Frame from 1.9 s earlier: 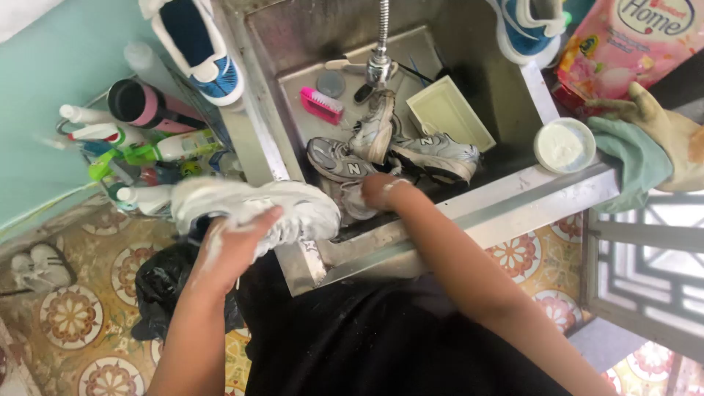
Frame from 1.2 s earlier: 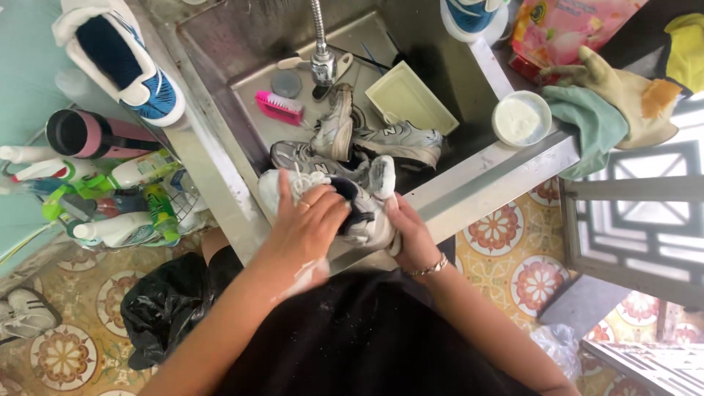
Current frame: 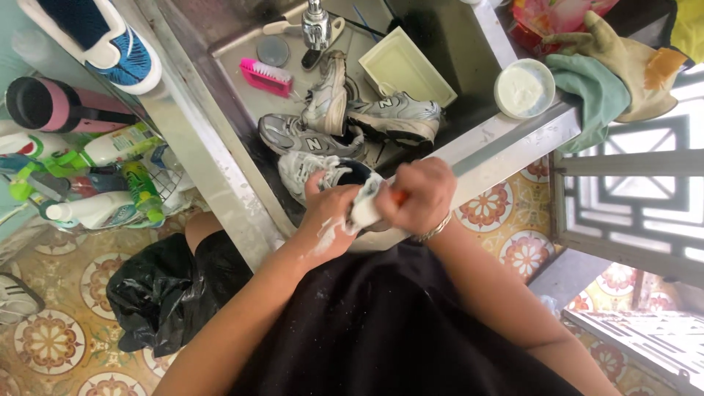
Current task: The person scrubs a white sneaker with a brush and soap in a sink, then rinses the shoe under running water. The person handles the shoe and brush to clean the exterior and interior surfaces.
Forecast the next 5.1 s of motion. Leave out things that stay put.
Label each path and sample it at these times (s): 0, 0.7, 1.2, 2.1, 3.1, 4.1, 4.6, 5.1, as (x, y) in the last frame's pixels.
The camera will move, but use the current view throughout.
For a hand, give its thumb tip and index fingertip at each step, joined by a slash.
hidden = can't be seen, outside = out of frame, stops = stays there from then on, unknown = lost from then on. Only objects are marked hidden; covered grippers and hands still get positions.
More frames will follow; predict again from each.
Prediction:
orange and white scrub brush: (380, 201) (392, 191) (376, 216) (374, 191) (375, 190) (376, 227) (379, 214) (396, 199)
left hand: (377, 217)/(370, 203) (372, 222)/(373, 201) (367, 212)/(365, 189) (368, 228)/(363, 202) (373, 227)/(367, 206) (366, 234)/(363, 208) (368, 234)/(362, 209) (369, 242)/(357, 212)
right hand: (389, 177)/(414, 190) (396, 174)/(414, 185) (392, 186)/(407, 194) (381, 172)/(395, 176) (379, 171)/(396, 180) (392, 196)/(408, 205) (389, 190)/(405, 200) (399, 190)/(413, 200)

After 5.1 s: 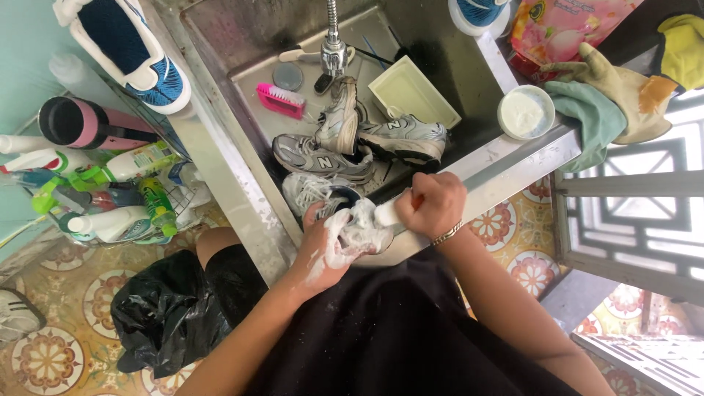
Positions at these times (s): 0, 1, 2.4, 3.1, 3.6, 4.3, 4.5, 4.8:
white New Balance sneaker: (330, 205) (320, 220) (313, 215) (305, 200) (308, 211) (316, 202) (319, 209) (320, 211)
orange and white scrub brush: (398, 209) (344, 209) (332, 228) (323, 264) (337, 235) (326, 259) (332, 237) (342, 229)
left hand: (372, 252)/(361, 223) (332, 264)/(309, 227) (335, 267)/(316, 239) (339, 259)/(323, 246) (338, 268)/(320, 242) (336, 273)/(314, 235) (337, 270)/(315, 228) (336, 277)/(315, 233)
right hand: (401, 201)/(415, 210) (347, 222)/(347, 197) (335, 235)/(333, 227) (337, 260)/(333, 252) (338, 240)/(341, 234) (334, 253)/(332, 247) (334, 245)/(333, 239) (341, 233)/(348, 231)

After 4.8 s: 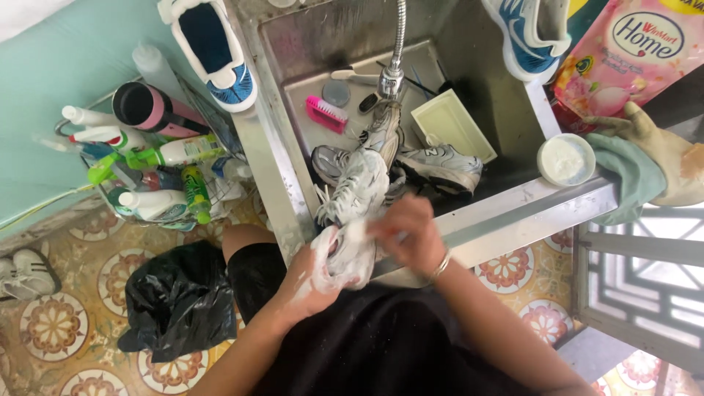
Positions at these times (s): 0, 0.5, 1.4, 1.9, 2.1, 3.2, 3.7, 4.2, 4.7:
white New Balance sneaker: (352, 211) (357, 207) (354, 209) (352, 208) (349, 209) (342, 215) (341, 215) (333, 187) (338, 172)
orange and white scrub brush: (372, 231) (374, 229) (381, 215) (359, 254) (364, 243) (400, 180) (370, 212) (406, 38) (397, 39)
left hand: (358, 277)/(343, 231) (351, 275)/(340, 227) (356, 272)/(347, 226) (357, 271)/(346, 220) (350, 272)/(339, 217) (335, 272)/(323, 212) (332, 271)/(315, 213) (329, 240)/(313, 191) (341, 223)/(326, 179)
right hand: (370, 234)/(378, 234) (372, 235)/(373, 230) (376, 224)/(378, 224) (366, 248)/(368, 246) (367, 244)/(368, 237) (391, 187)/(394, 188) (382, 204)/(379, 205) (407, 43)/outside (395, 27)/outside

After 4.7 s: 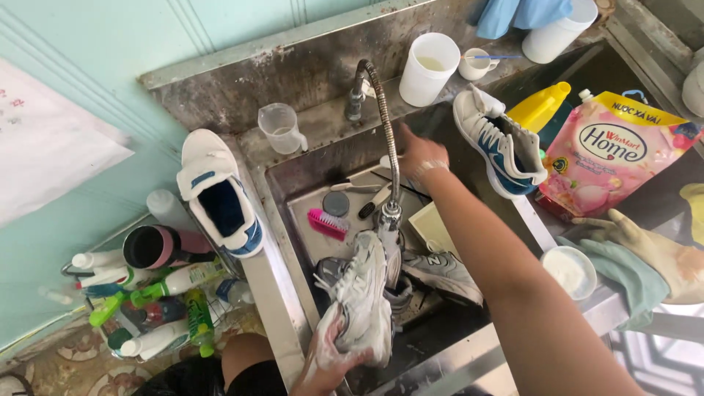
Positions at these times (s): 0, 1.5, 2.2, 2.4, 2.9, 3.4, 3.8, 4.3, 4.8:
white New Balance sneaker: (361, 297) (403, 226) (391, 239) (393, 245) (402, 292) (416, 317) (411, 327) (419, 323) (426, 325)
orange and white scrub brush: (396, 161) (440, 232) (436, 234) (433, 230) (452, 272) (469, 284) (457, 340) (459, 361) (443, 377)
left hand: (373, 355)/(349, 303) (394, 246)/(388, 231) (353, 227)/(386, 236) (357, 234)/(392, 242) (385, 302)/(388, 289) (419, 372)/(407, 312) (426, 380)/(404, 327) (428, 395)/(393, 345) outside/(406, 343)
right hand: (394, 153)/(405, 124) (418, 238)/(427, 235) (417, 234)/(428, 236) (413, 237)/(415, 231) (431, 284)/(444, 278) (464, 296)/(463, 296) (455, 348)/(458, 330) (457, 369)/(458, 351) (448, 384)/(446, 372)

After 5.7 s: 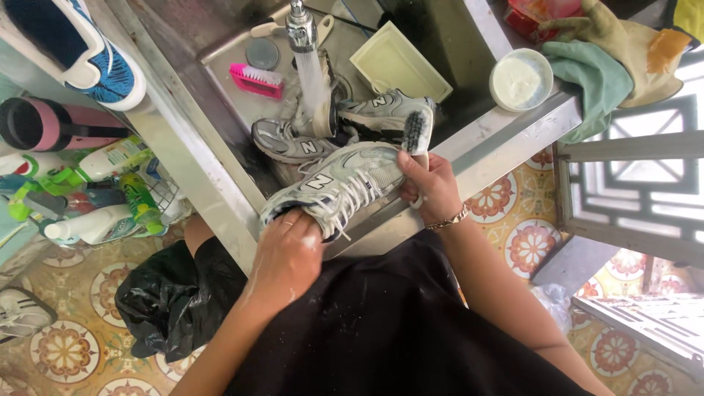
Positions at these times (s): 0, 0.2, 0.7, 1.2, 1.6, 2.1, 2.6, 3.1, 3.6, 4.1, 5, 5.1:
white New Balance sneaker: (336, 187) (337, 193) (318, 195) (316, 196) (315, 202) (315, 198) (315, 199) (314, 198) (315, 196) (317, 195) (321, 199) (321, 200)
orange and white scrub brush: (418, 145) (419, 149) (408, 146) (363, 189) (383, 173) (397, 173) (378, 184) (363, 203) (377, 178) (395, 165) (383, 166) (362, 189)
left hand: (326, 247)/(322, 227) (340, 232)/(341, 220) (339, 208)/(350, 204) (352, 230)/(360, 220) (351, 226)/(361, 217) (338, 229)/(350, 224) (341, 229)/(349, 231) (340, 229)/(350, 227) (341, 230)/(350, 228) (334, 234)/(347, 228) (296, 187)/(326, 171) (292, 186)/(328, 171)
right hand: (405, 153)/(404, 165) (402, 155)/(392, 153) (395, 160)/(401, 139) (369, 192)/(369, 179) (376, 191)/(378, 182) (390, 184)/(393, 171) (383, 183)/(386, 178) (379, 195)/(378, 191) (379, 184)/(382, 183) (386, 177)/(390, 181) (377, 169)/(382, 161) (360, 197)/(359, 185)

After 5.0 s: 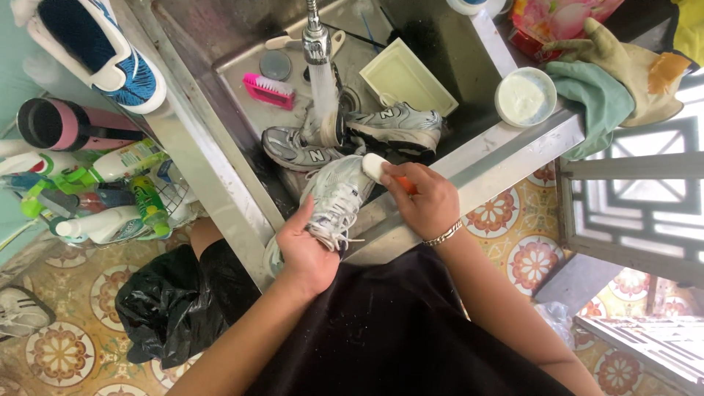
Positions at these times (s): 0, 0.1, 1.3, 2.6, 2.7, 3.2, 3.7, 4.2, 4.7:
white New Balance sneaker: (328, 207) (328, 208) (333, 207) (334, 206) (333, 206) (335, 205) (335, 204) (342, 187) (345, 178)
orange and white scrub brush: (389, 176) (369, 198) (390, 181) (377, 200) (399, 177) (386, 196) (371, 213) (414, 166) (382, 176)
left hand: (304, 195)/(333, 180) (301, 193)/(335, 180) (285, 184)/(341, 174) (278, 181)/(341, 171) (277, 183)/(341, 172) (279, 183)/(343, 173) (278, 180)/(343, 170) (260, 178)/(336, 154) (261, 170)/(341, 150)
right hand: (383, 179)/(388, 171) (367, 206)/(366, 194) (383, 185)/(387, 177) (374, 204)/(378, 197) (389, 179)/(394, 171) (397, 206)/(387, 186) (372, 226)/(366, 207) (407, 176)/(413, 155) (389, 183)/(379, 168)

